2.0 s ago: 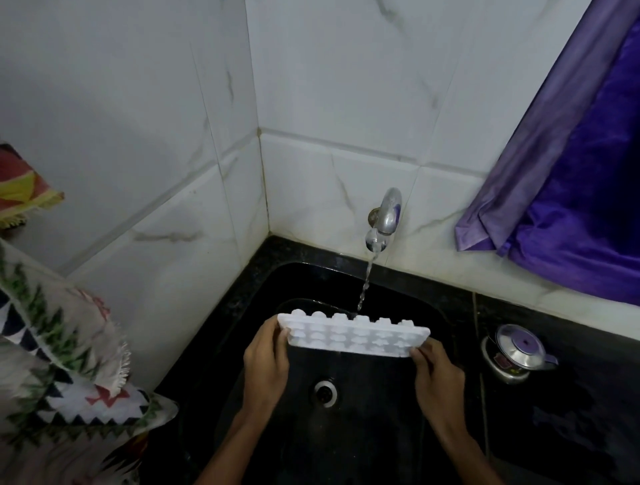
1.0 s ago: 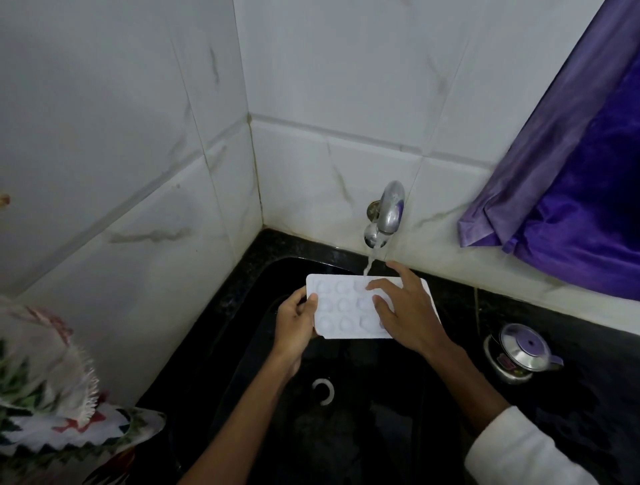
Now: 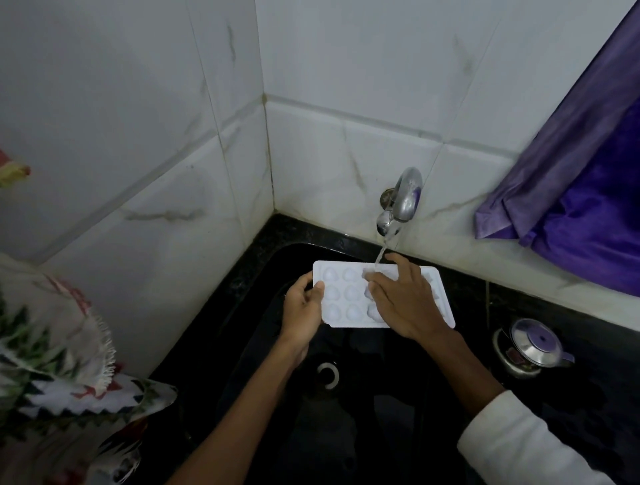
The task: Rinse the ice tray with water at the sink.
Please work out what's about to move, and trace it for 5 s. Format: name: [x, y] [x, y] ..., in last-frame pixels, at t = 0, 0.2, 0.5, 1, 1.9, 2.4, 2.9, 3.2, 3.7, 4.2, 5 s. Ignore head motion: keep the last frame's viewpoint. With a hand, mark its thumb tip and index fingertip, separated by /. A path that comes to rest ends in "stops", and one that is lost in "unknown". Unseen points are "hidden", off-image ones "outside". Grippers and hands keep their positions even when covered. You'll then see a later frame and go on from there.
white plastic ice tray: [381, 295] [380, 294] [377, 284] [380, 278] [376, 280] [377, 270] [372, 272] [369, 276] [366, 303] [371, 331] [382, 312]
left hand: [319, 282]/[327, 275] [315, 282]/[324, 276] [315, 277]/[321, 272] [319, 268]/[324, 264] [314, 271]/[320, 265] [314, 263]/[321, 258] [310, 263]/[315, 258] [307, 266]/[313, 261] [303, 289]/[311, 284] [304, 319]/[309, 309] [304, 307]/[314, 299]
right hand: [376, 283]/[366, 280] [381, 288]/[378, 282] [384, 297]/[377, 290] [378, 283]/[373, 280] [354, 302]/[365, 278] [354, 304]/[368, 288] [352, 307]/[366, 290] [352, 308]/[361, 293] [434, 310]/[428, 307] [429, 347]/[432, 342] [454, 333]/[446, 321]

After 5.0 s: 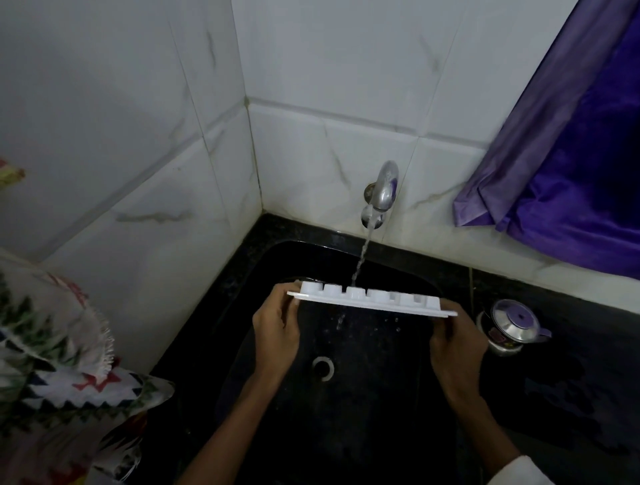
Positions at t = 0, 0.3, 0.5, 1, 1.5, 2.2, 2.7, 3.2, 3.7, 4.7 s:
white plastic ice tray: [369, 299] [366, 316] [364, 321] [380, 304] [388, 290] [389, 288] [389, 288] [387, 270] stops
left hand: [295, 299]/[303, 290] [300, 310]/[308, 303] [298, 310]/[304, 295] [325, 285]/[334, 277] [328, 277]/[336, 271] [328, 275]/[335, 268] [328, 277]/[335, 270] [328, 258]/[333, 252] [327, 262]/[334, 256] [325, 261]/[330, 256]
right hand: [437, 315]/[430, 304] [424, 333]/[424, 322] [418, 341]/[420, 328] [424, 304]/[436, 291] [374, 279]/[360, 277] [367, 273]/[358, 274] [364, 276]/[353, 274] [375, 272]/[363, 273] [367, 278]/[355, 276] [364, 276]/[355, 279]

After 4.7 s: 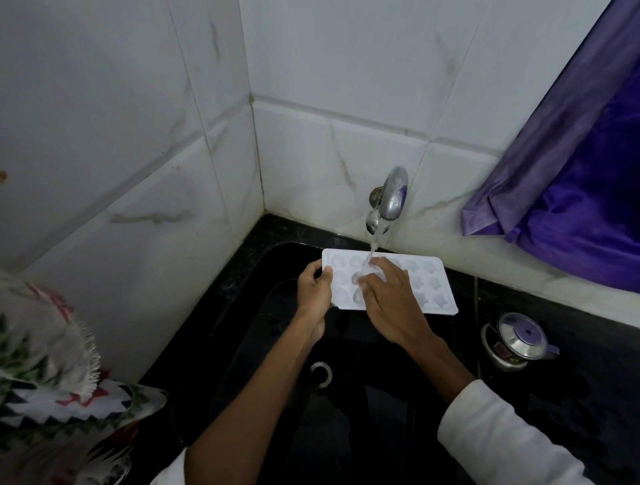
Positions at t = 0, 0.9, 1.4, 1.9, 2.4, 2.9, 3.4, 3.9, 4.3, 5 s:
white plastic ice tray: [388, 281] [387, 267] [387, 271] [406, 302] [414, 304] [406, 300] [405, 289] [406, 288] [402, 285] [396, 265]
left hand: [327, 267]/[333, 262] [325, 254]/[332, 250] [327, 259]/[331, 256] [345, 283]/[352, 277] [350, 285]/[358, 279] [345, 282]/[351, 275] [344, 273]/[349, 266] [347, 269]/[352, 262] [341, 268]/[348, 261] [338, 256]/[343, 250]
right hand: [368, 284]/[358, 286] [363, 286]/[358, 287] [356, 292]/[357, 292] [383, 283]/[376, 273] [370, 285]/[361, 287] [367, 282]/[356, 279] [372, 288]/[362, 285] [367, 283]/[358, 284] [362, 286]/[352, 281] [361, 286]/[353, 282]

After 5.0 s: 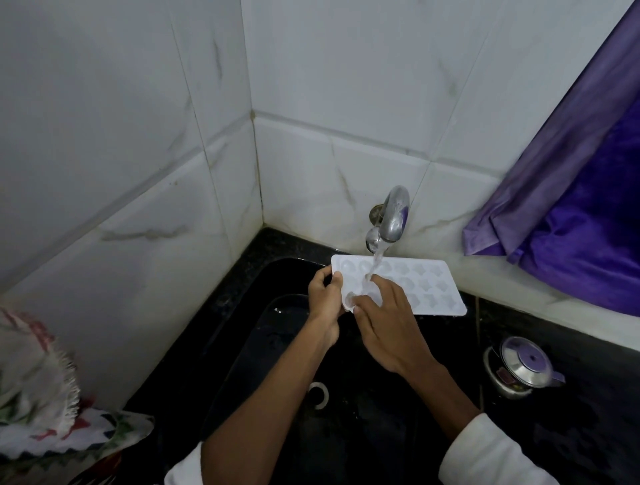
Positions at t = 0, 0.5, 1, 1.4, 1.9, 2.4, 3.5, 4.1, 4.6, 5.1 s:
white plastic ice tray: [396, 285] [393, 294] [373, 333] [359, 352] [357, 332] [354, 351] [396, 328] [379, 328] [358, 327] [346, 325]
left hand: [337, 274]/[342, 268] [334, 282]/[337, 275] [310, 318]/[317, 311] [292, 338]/[297, 333] [282, 323]/[281, 308] [271, 341]/[283, 337] [333, 327]/[331, 305] [316, 330]/[311, 310] [296, 334]/[290, 315] [281, 334]/[278, 317]
right hand: [360, 307]/[352, 302] [347, 318]/[342, 312] [423, 329]/[425, 327] [413, 351]/[417, 345] [438, 358]/[428, 352] [422, 380]/[418, 372] [454, 347]/[451, 334] [436, 338]/[433, 327] [417, 334]/[412, 321] [407, 330]/[401, 319]

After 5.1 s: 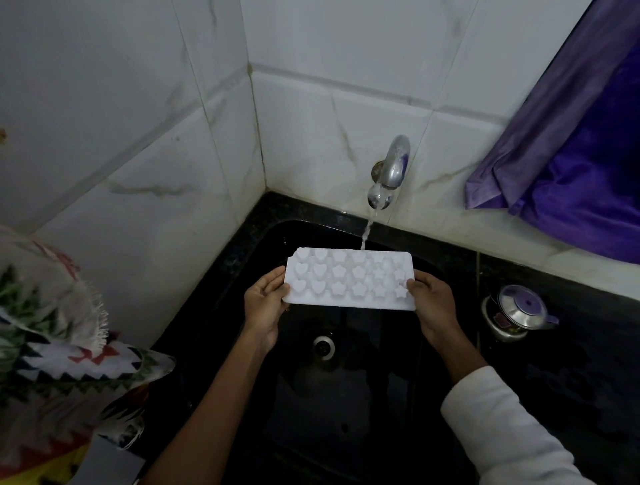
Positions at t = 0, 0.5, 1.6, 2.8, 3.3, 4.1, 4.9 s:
white plastic ice tray: [349, 279] [338, 281] [315, 287] [347, 274] [372, 276] [397, 290] [396, 277]
left hand: [288, 288]/[284, 273] [276, 292]/[272, 277] [255, 307]/[250, 292] [288, 285]/[283, 268] [310, 281]/[308, 262] [334, 287]/[334, 266] [331, 273]/[331, 255]
right hand: [408, 282]/[403, 272] [397, 284]/[390, 273] [372, 285]/[366, 274] [404, 277]/[398, 268] [430, 285]/[426, 277] [452, 308]/[449, 297] [450, 294]/[448, 285]

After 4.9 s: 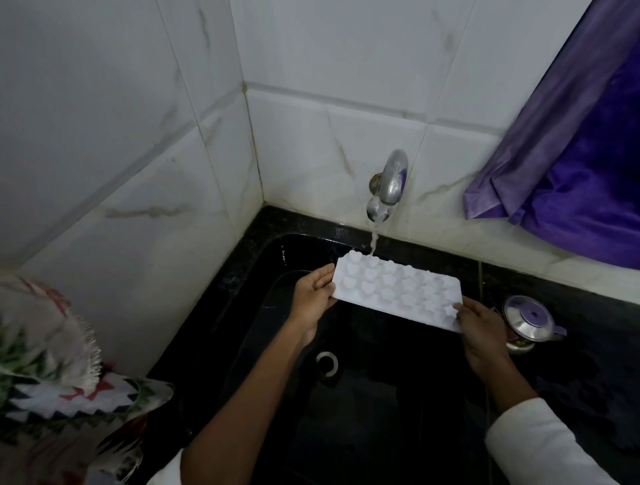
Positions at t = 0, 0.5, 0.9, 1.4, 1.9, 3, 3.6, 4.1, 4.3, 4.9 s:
white plastic ice tray: [398, 290] [379, 295] [370, 284] [365, 277] [356, 276] [331, 277] [320, 281] [320, 300] [324, 300] [352, 275]
left hand: [332, 288]/[331, 270] [312, 301]/[311, 281] [307, 292]/[304, 273] [301, 287]/[298, 268] [292, 290]/[291, 269] [270, 299]/[267, 278] [267, 319]/[262, 297] [265, 332]/[262, 317] [266, 335]/[263, 314] [290, 290]/[286, 275]
right hand: [453, 306]/[450, 296] [435, 304]/[431, 295] [429, 290]/[427, 281] [425, 282]/[421, 271] [410, 284]/[408, 271] [386, 288]/[383, 265] [372, 278]/[368, 260] [367, 299]/[365, 278] [373, 301]/[372, 282] [404, 274]/[401, 266]

